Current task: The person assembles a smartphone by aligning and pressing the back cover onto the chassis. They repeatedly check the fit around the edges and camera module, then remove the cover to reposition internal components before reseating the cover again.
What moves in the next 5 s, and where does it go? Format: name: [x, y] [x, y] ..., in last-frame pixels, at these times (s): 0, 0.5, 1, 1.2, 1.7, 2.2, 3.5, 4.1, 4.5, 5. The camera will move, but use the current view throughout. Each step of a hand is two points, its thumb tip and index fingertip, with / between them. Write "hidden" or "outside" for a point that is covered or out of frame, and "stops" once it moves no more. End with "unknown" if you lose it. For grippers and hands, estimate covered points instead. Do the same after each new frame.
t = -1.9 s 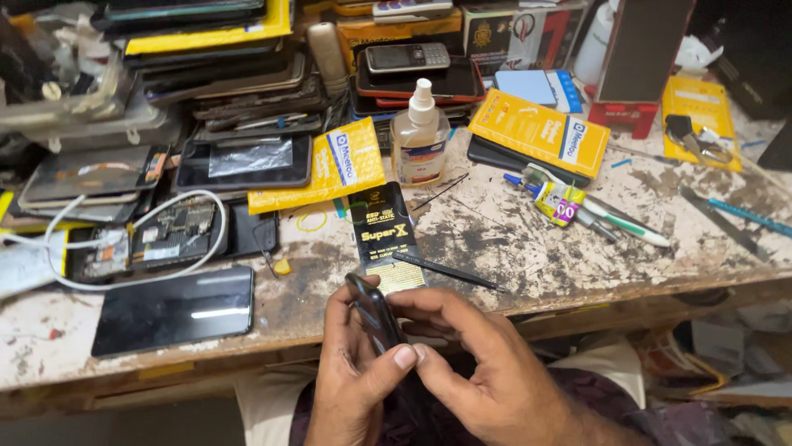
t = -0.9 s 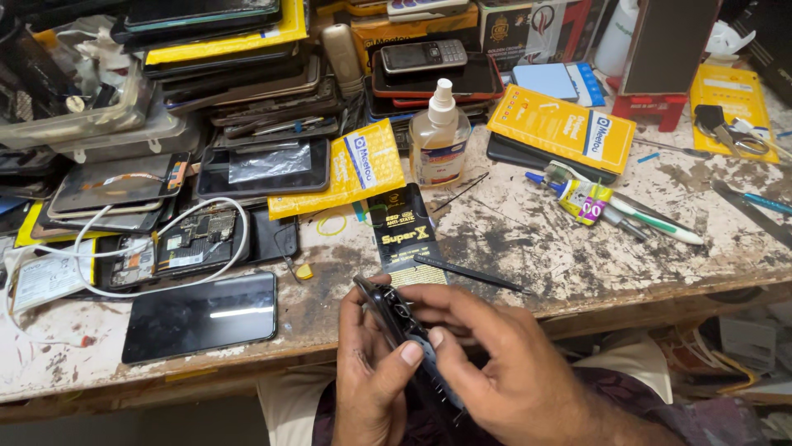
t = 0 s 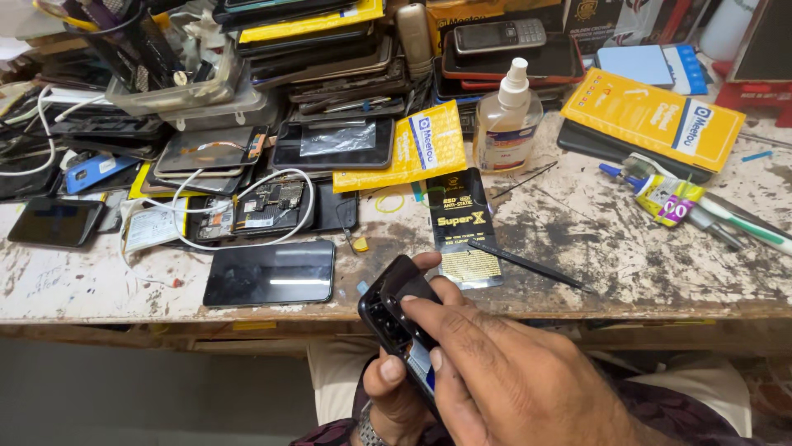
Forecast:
black smartphone chassis: [408, 353] [416, 357] [408, 358] [384, 362] [338, 377] [330, 369] [295, 368] [310, 388] [318, 384] [377, 342]
dark Samsung back cover: [428, 337] [435, 332] [445, 338] [418, 336] [377, 343] [372, 332] [284, 370] [302, 393] [323, 384] [382, 342]
left hand: [396, 362]/[434, 260] [387, 353]/[429, 257] [376, 323]/[400, 260] [352, 326]/[371, 266] [300, 340]/[328, 274] [293, 333]/[321, 269] [261, 395]/[334, 258] [264, 364]/[362, 346] [280, 345]/[360, 342] [367, 324]/[385, 303]
right hand: [445, 369]/[427, 300] [452, 355]/[426, 292] [440, 302]/[416, 268] [418, 296]/[395, 268] [383, 300]/[368, 269] [379, 294]/[362, 264] [288, 394]/[266, 340] [295, 347]/[275, 311] [318, 314]/[314, 294] [382, 283]/[377, 265]

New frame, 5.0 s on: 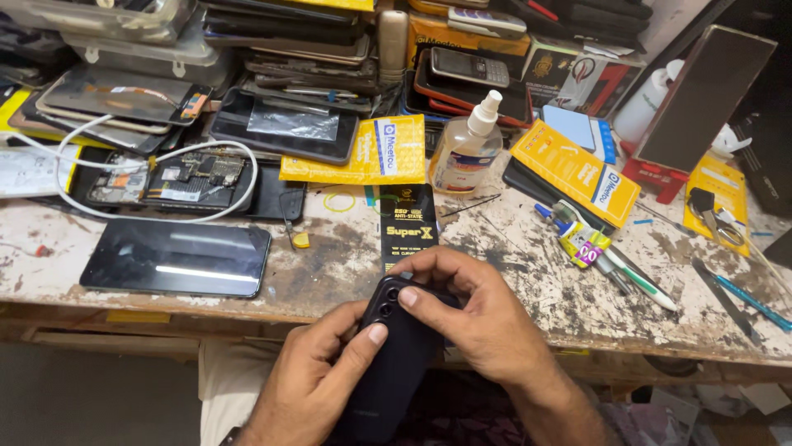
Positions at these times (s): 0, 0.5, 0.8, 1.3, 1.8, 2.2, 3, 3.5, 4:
black smartphone chassis: [387, 361] [379, 360] [334, 357] [331, 352] [283, 344] [268, 370] [253, 346] [244, 386] [267, 402]
dark Samsung back cover: [392, 361] [383, 360] [339, 356] [343, 355] [292, 347] [271, 369] [263, 349] [250, 386] [271, 402]
left hand: [377, 340]/[390, 318] [373, 336]/[379, 315] [329, 332]/[335, 308] [330, 351]/[328, 315] [285, 338]/[275, 332] [255, 328]/[259, 334] [239, 338]/[243, 330] [225, 346]/[233, 354] [252, 377]/[277, 352]
right hand: [405, 299]/[395, 278] [389, 302]/[389, 289] [346, 297]/[347, 284] [353, 320]/[348, 301] [300, 324]/[302, 306] [288, 321]/[280, 288] [282, 312]/[282, 298] [277, 324]/[275, 309] [298, 312]/[296, 301]

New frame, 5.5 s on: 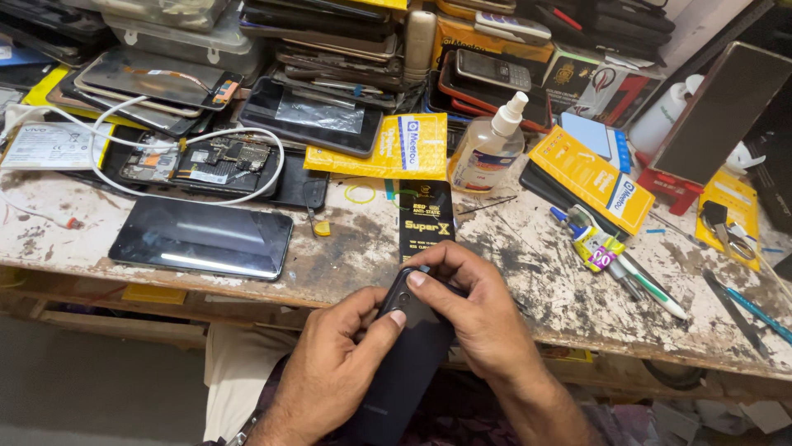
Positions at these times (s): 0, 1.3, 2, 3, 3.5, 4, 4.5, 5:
black smartphone chassis: [400, 357] [438, 342] [426, 306] [399, 297] [397, 302] [391, 329] [387, 314] [416, 330]
dark Samsung back cover: [403, 357] [442, 342] [435, 308] [408, 302] [407, 309] [402, 334] [400, 318] [422, 332]
left hand: [398, 317]/[403, 309] [430, 322]/[439, 297] [423, 307]/[429, 276] [392, 315]/[393, 287] [390, 312]/[398, 292] [400, 327]/[407, 298] [383, 330]/[427, 303] [420, 346]/[446, 312]
right hand: [415, 282]/[409, 269] [449, 297]/[443, 271] [448, 274]/[443, 262] [419, 282]/[417, 264] [427, 289]/[421, 271] [434, 289]/[428, 273] [434, 284]/[439, 258] [450, 315]/[468, 283]

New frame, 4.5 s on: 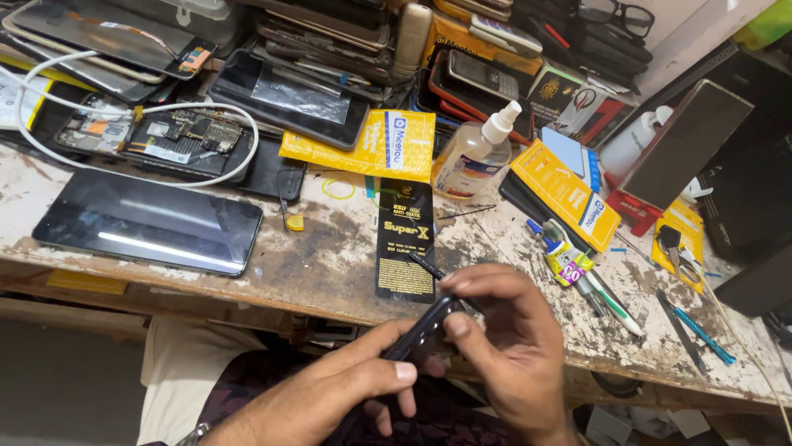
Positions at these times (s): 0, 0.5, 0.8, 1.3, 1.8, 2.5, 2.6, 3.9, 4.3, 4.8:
black smartphone chassis: [398, 352] [426, 369] [432, 379] [410, 399] [428, 409] [445, 386] [442, 382] [459, 407] stops
dark Samsung back cover: [413, 357] [435, 373] [443, 381] [431, 405] [454, 445] [458, 395] [452, 389] [493, 430] [490, 423] [471, 406]
left hand: [398, 373]/[439, 338] [435, 391]/[455, 347] [442, 396]/[461, 359] [435, 376]/[469, 373] [444, 380]/[492, 400] [443, 334]/[499, 373] [442, 332]/[496, 368] [468, 364]/[510, 366] [470, 362]/[510, 361] [455, 353]/[505, 384]
right hand: [452, 320]/[460, 292] [467, 355]/[492, 323] [468, 370]/[504, 342] [479, 380]/[520, 358] [501, 396]/[542, 372] [501, 332]/[517, 304] [496, 329]/[507, 295] [540, 387]/[565, 344] [535, 376]/[561, 337] [508, 351]/[533, 314]

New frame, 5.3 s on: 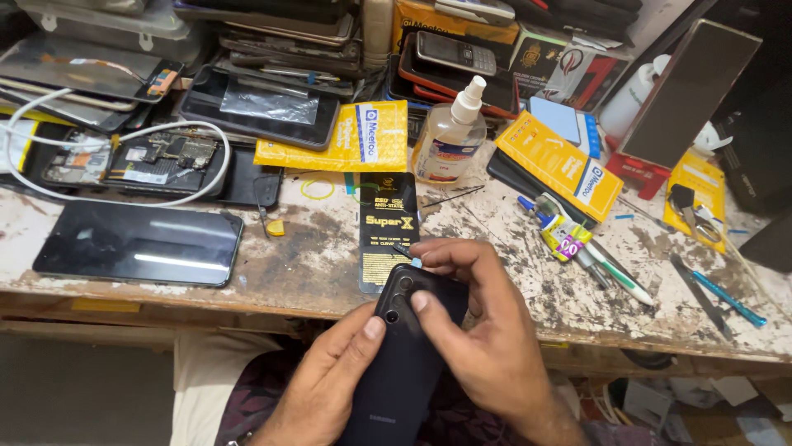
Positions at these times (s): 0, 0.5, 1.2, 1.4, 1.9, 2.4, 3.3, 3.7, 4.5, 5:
black smartphone chassis: [401, 359] [380, 329] [349, 336] [353, 338] [348, 354] [347, 358] [332, 366] [353, 365] [337, 331] [370, 355]
dark Samsung back cover: [405, 359] [381, 327] [348, 335] [355, 338] [349, 354] [348, 358] [333, 366] [355, 365] [339, 331] [372, 355]
left hand: [371, 328]/[403, 307] [347, 296]/[380, 280] [326, 309]/[358, 292] [325, 309]/[358, 301] [327, 310]/[342, 299] [333, 315]/[342, 309] [315, 330]/[325, 310] [326, 328]/[336, 308] [304, 299]/[315, 278] [329, 314]/[352, 293]
right hand: [410, 301]/[427, 253] [395, 351]/[382, 283] [320, 413]/[358, 277] [344, 367]/[402, 263] [384, 326]/[404, 262] [372, 304]/[380, 261] [364, 309]/[359, 287] [382, 310]/[378, 288] [376, 337]/[380, 309] [399, 359]/[396, 345]

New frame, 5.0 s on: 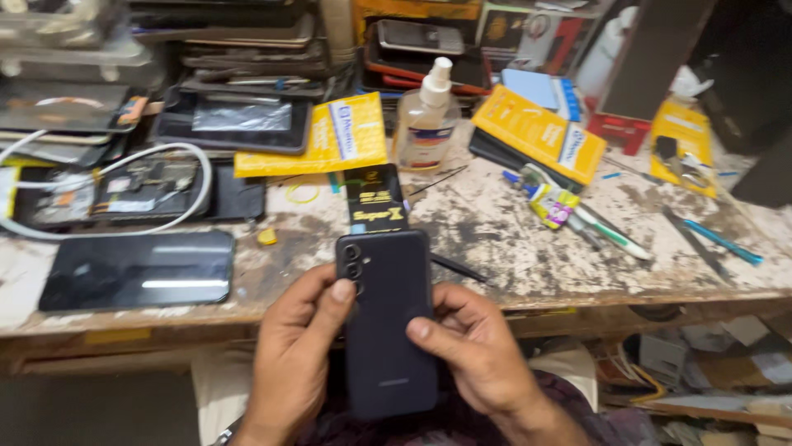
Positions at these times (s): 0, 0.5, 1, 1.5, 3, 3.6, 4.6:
black smartphone chassis: [387, 325] [392, 334] [378, 334] [398, 384] [383, 362] [403, 378] [436, 382]
dark Samsung back cover: [389, 325] [394, 334] [386, 332] [405, 382] [407, 366] [428, 366] [476, 377]
left hand: [343, 291]/[363, 271] [347, 299]/[371, 273] [347, 328]/[349, 278] [378, 388]/[381, 259] [404, 383]/[354, 271] [414, 364]/[371, 291] [450, 350]/[400, 299]
right hand: [415, 325]/[410, 314] [424, 329]/[412, 314] [410, 327]/[387, 304] [420, 338]/[384, 339] [444, 386]/[445, 359] [458, 352]/[451, 329] [487, 363]/[458, 322]

